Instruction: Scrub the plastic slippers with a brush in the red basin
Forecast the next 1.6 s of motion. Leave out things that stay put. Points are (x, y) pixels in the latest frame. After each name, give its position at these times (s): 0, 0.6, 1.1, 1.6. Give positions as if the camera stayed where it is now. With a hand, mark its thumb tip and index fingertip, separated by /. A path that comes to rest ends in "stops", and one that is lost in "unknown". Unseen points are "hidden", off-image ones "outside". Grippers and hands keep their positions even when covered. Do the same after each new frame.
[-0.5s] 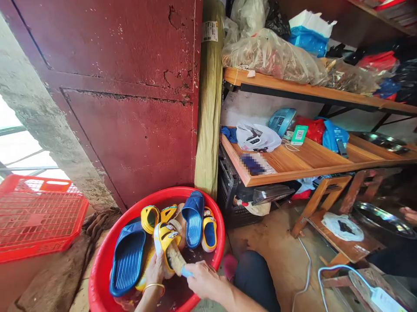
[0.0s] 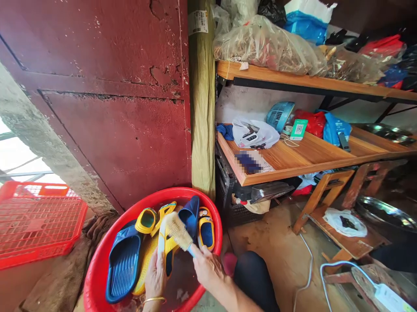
scrub brush with blue handle: (184, 240) (201, 221) (190, 233) (190, 235)
yellow and blue two-strap slipper: (167, 243) (175, 216) stops
yellow clog with green dinosaur: (146, 262) (146, 262) (154, 243) (153, 267)
left hand: (161, 256)/(163, 249) (170, 224)/(168, 221) (151, 268)/(155, 251) (149, 267)/(147, 255)
right hand: (200, 262)/(192, 251) (212, 239)/(208, 231) (201, 251)/(195, 242) (201, 252)/(195, 243)

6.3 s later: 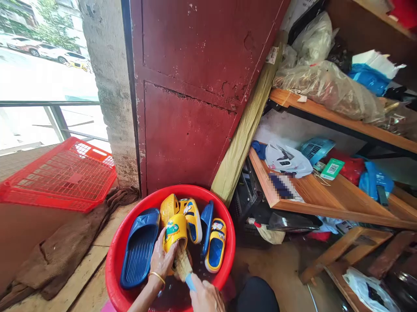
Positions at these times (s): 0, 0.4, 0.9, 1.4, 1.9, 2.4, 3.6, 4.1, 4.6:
scrub brush with blue handle: hidden (182, 262) (184, 260) (198, 277) (202, 248) (202, 246) (200, 218) (217, 219) (232, 215)
yellow clog with green dinosaur: (175, 239) (173, 245) (176, 245) (173, 224) (191, 229) (191, 226) (180, 226) (179, 224) (193, 217)
left hand: (175, 244)/(167, 231) (174, 241)/(167, 232) (178, 242)/(167, 232) (178, 237)/(164, 219) (187, 246)/(185, 221) (191, 240)/(187, 216) (184, 225)/(187, 228) (186, 219)/(181, 220) (188, 220)/(181, 216)

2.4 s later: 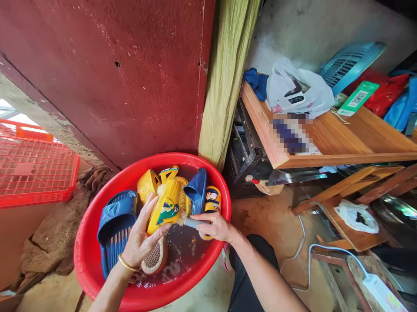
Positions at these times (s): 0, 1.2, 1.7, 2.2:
scrub brush with blue handle: (189, 222) (179, 195) (202, 192) (222, 182)
yellow clog with green dinosaur: (167, 208) (151, 212) (151, 207) (176, 189)
left hand: (170, 224)/(158, 197) (154, 212)/(165, 210) (157, 202)/(156, 200) (168, 196)/(160, 192)
right hand: (195, 229)/(189, 219) (174, 226)/(175, 223) (196, 217)/(195, 217) (219, 206)/(216, 204)

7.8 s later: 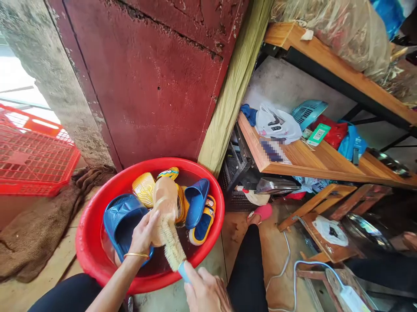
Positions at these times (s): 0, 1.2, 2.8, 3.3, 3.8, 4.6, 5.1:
scrub brush with blue handle: hidden (185, 252) (176, 222) (167, 219) (194, 222) (190, 226) (170, 246)
large dark blue slipper: (126, 225) (126, 225) (126, 225) (126, 225) (126, 225) (142, 232) (155, 223)
beige plastic sandal: (164, 209) (166, 202) hidden hidden (176, 191) (184, 186) (184, 186)

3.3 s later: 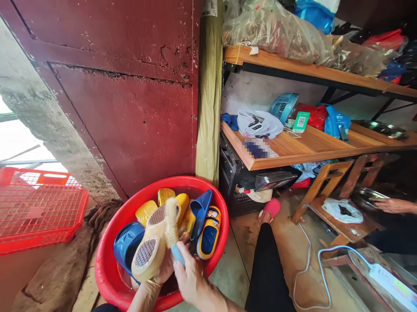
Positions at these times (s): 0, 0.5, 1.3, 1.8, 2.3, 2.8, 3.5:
scrub brush with blue handle: (173, 234) (199, 231) (195, 236) (181, 260) (168, 252) (172, 231) (179, 214)
large dark blue slipper: (129, 247) (129, 247) (150, 250) (160, 240) hidden hidden (162, 234)
beige plastic sandal: hidden (177, 207) (183, 200) stops
right hand: (176, 270)/(176, 247) (203, 254)/(201, 243) (201, 258)/(198, 250) (200, 290)/(194, 270) (183, 270)/(176, 271) (176, 246)/(172, 239) (189, 239)/(185, 225)

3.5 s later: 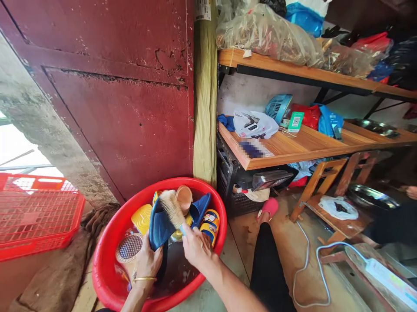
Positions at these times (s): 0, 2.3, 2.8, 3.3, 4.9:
scrub brush with blue handle: (177, 215) (169, 227) (173, 226) (176, 226) (174, 261)
beige plastic sandal: (131, 253) (145, 255) (136, 254) (123, 253) (142, 239)
left hand: (162, 243)/(157, 232) (140, 251)/(131, 249) unknown
right hand: (187, 240)/(184, 226) (184, 250)/(178, 241) (183, 251)/(177, 237) (185, 250)/(180, 237) (192, 279)/(184, 273)

